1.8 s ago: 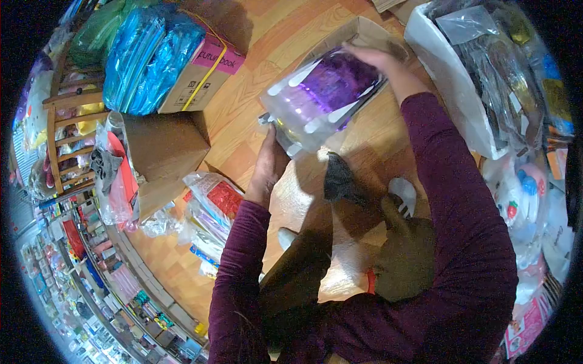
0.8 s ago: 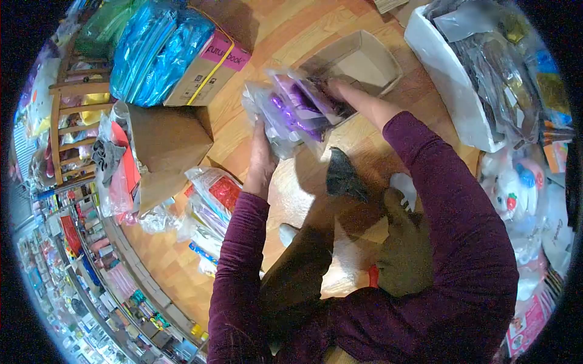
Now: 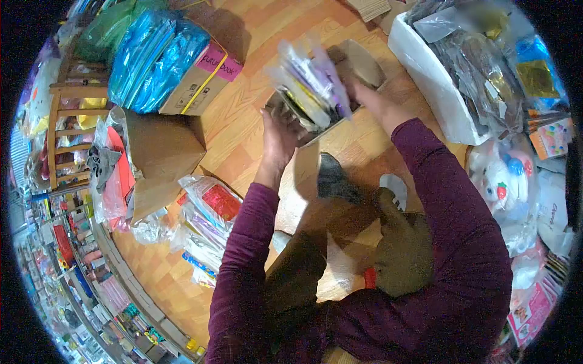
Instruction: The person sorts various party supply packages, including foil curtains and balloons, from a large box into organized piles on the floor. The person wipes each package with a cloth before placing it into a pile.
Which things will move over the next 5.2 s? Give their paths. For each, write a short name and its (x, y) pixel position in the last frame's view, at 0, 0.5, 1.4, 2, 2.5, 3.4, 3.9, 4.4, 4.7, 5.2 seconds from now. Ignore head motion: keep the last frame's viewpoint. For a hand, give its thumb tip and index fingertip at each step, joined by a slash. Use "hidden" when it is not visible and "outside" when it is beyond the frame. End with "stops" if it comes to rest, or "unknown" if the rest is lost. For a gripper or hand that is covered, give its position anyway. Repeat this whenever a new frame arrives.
bundle of purple, gold and black foil packages: (310, 84) (317, 84) (383, 57) (384, 53) (377, 57) (381, 66) stops
small open cardboard box: (326, 94) (326, 94) (326, 94) (363, 89) stops
dark grey cloth: (335, 180) (335, 180) (335, 180) (335, 180) (335, 180) (335, 180) (332, 180) (338, 171) (325, 154) (309, 171)
red foil curtain package: (214, 198) (214, 198) (214, 198) (214, 198) (214, 198) (214, 198) (215, 197) (228, 193) (281, 189) (317, 170)
blue foil curtain package: hidden hidden hidden hidden hidden (199, 241) (190, 232) (203, 234) (252, 237) (257, 221)
left hand: (261, 108)/(285, 100) (332, 94)/(331, 87) (367, 63)/(367, 67) (342, 68)/(343, 71) (248, 228)/(247, 221) (245, 272)/(246, 267) (226, 224)/(211, 226) (232, 219)/(228, 217) (292, 223)/(290, 212) (279, 191)/(273, 189)
right hand: (321, 79)/(330, 79) (350, 54)/(353, 61) (465, 53)/(467, 47) (381, 86)/(378, 77) (374, 99)/(372, 92) (345, 176)/(338, 157) (329, 191)/(319, 169) (332, 176)/(330, 166) (315, 160)/(316, 147) (311, 187)/(307, 170)

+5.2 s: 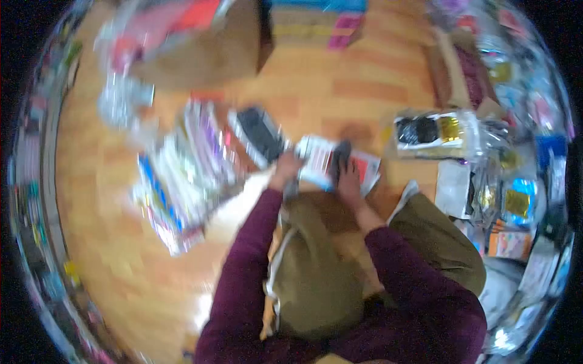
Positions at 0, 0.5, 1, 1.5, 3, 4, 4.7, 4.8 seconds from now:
dark grey cloth: (340, 161) (320, 156) (351, 157) (302, 168) (368, 134) (385, 160) (320, 153) (309, 159)
red foil curtain package: (337, 166) (340, 170) (324, 172) (332, 169) (328, 170) (334, 149) (312, 160) (313, 156)
left hand: (303, 159)/(294, 154) (306, 183)/(303, 179) (298, 185)/(296, 176) (295, 185)/(294, 178) (293, 184)/(293, 177) (320, 170)/(320, 166) (292, 188)/(284, 180) (294, 186)/(286, 176)
right hand: (336, 174)/(342, 158) (319, 178)/(320, 161) (359, 175)/(360, 158) (311, 188)/(308, 176) (369, 153)/(370, 148) (384, 161)/(386, 156) (317, 173)/(320, 162) (305, 187)/(304, 177)

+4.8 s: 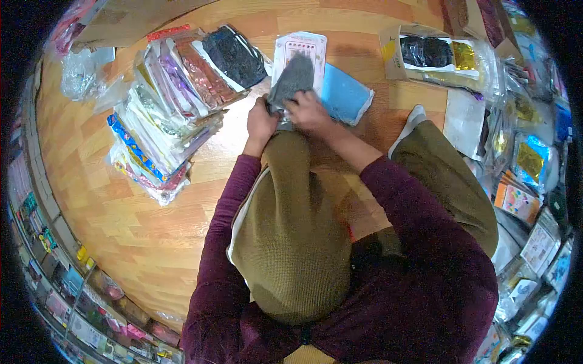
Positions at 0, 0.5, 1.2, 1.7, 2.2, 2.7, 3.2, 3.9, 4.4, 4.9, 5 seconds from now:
dark grey cloth: (293, 78) (299, 78) (323, 50) (310, 53) (350, 98) (320, 107) (341, 93) (323, 99) (323, 97) (323, 94) (316, 90)
red foil curtain package: (299, 75) (300, 77) (297, 81) (299, 83) (292, 27) (294, 23) stops
blue foil curtain package: (342, 93) (342, 93) (342, 93) (342, 93) (342, 93) (318, 89) (325, 91) (326, 92) (326, 92) (329, 89) (331, 89)
left hand: (279, 111)/(268, 100) (280, 115)/(271, 101) (276, 113)/(275, 99) (277, 113)/(276, 98) (282, 46)/(283, 43) (306, 103)/(302, 93) (266, 117)/(263, 104) (271, 150)/(269, 141) (272, 155)/(269, 146) (289, 102)/(287, 92) (291, 105)/(291, 96)
right hand: (292, 111)/(289, 99) (299, 100)/(295, 92) (323, 46)/(322, 43) (312, 54)/(313, 47) (345, 103)/(354, 91) (314, 112)/(322, 100) (339, 91)/(352, 79) (320, 97)/(329, 86) (321, 97)/(330, 83) (320, 102)/(328, 88) (317, 109)/(318, 97)

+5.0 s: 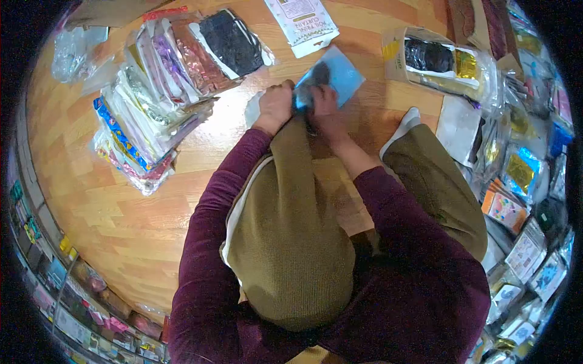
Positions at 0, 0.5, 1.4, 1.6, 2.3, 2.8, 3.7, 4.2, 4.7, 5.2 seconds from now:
dark grey cloth: (313, 84) (336, 65) (369, 79) (369, 94) (383, 70) (307, 69) (330, 59) (374, 84) stops
blue foil curtain package: (328, 84) (326, 88) (326, 86) (327, 86) (314, 80) (313, 82) (314, 80) (320, 85) (311, 6) (269, 6)
left hand: (286, 97)/(287, 87) (284, 101)/(286, 97) (289, 98)/(291, 90) (304, 119)/(310, 113) (280, 87)/(280, 82) (276, 96)/(278, 88) (278, 99)/(278, 90) (293, 97)/(289, 98) (309, 18)/(315, 14) (240, 68)/(228, 67)
right hand: (313, 103)/(315, 91) (339, 86)/(337, 74) (368, 96)/(369, 80) (369, 109)/(371, 97) (385, 81)/(394, 68) (317, 89)/(313, 75) (337, 78)/(334, 63) (367, 106)/(369, 92) stops

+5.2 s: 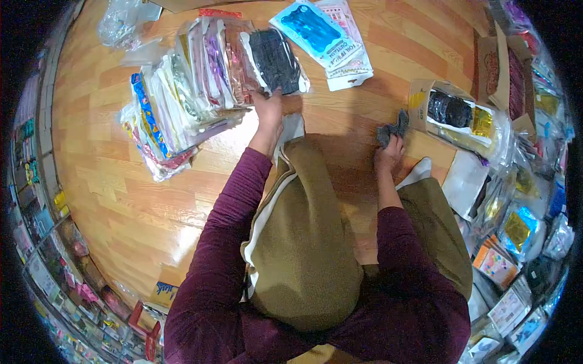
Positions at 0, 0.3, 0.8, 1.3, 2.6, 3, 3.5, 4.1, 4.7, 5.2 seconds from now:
dark grey cloth: (393, 130) (394, 129) (394, 129) (394, 128) (338, 113) (398, 123) (374, 111) (322, 111) (387, 92) (357, 104)
black foil curtain package: (274, 61) (276, 58) (305, 81) (344, 123) (344, 124) (356, 117) (336, 101) (346, 113) (342, 120) (338, 124)
left hand: (278, 88)/(268, 84) (285, 82)/(251, 73) (315, 96)/(317, 95) (307, 106)/(306, 105) (317, 123)/(316, 124) (321, 122)/(326, 118) (297, 106)/(292, 95) (310, 120)/(313, 119) (315, 127)/(315, 122) (316, 127)/(316, 123)
right hand: (385, 145)/(391, 135) (384, 145)/(392, 134) (383, 147)/(392, 135) (383, 144)/(391, 135) (348, 138)/(345, 119) (399, 128)/(402, 116) (375, 123)/(381, 109) (322, 137)/(320, 121) (389, 111)/(392, 94) (368, 120)/(364, 105)

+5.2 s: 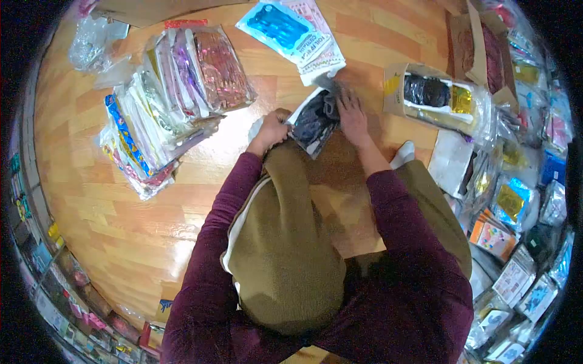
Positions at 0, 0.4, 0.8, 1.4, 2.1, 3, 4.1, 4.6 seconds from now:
dark grey cloth: (332, 96) (366, 117) (365, 116) (366, 115) hidden (321, 108) (397, 120) (317, 99)
black foil curtain package: (315, 119) (309, 90) (303, 40) stops
rose gold foil curtain package: (221, 68) (221, 68) (221, 63) (226, 67) (328, 115) (320, 117) (324, 106) (323, 107)
left hand: (292, 125)/(292, 121) (285, 111)/(288, 108) (251, 99)/(238, 81) (224, 108)/(228, 100) (273, 107)/(279, 109) (286, 122)/(283, 121) (286, 123)/(298, 117) (284, 115)/(279, 100)
right hand: (344, 111)/(339, 96) (367, 128)/(369, 111) (367, 127)/(370, 115) (366, 128)/(370, 115) (370, 125)/(372, 122) (331, 125)/(330, 109) (402, 125)/(405, 116) (321, 118)/(326, 97)

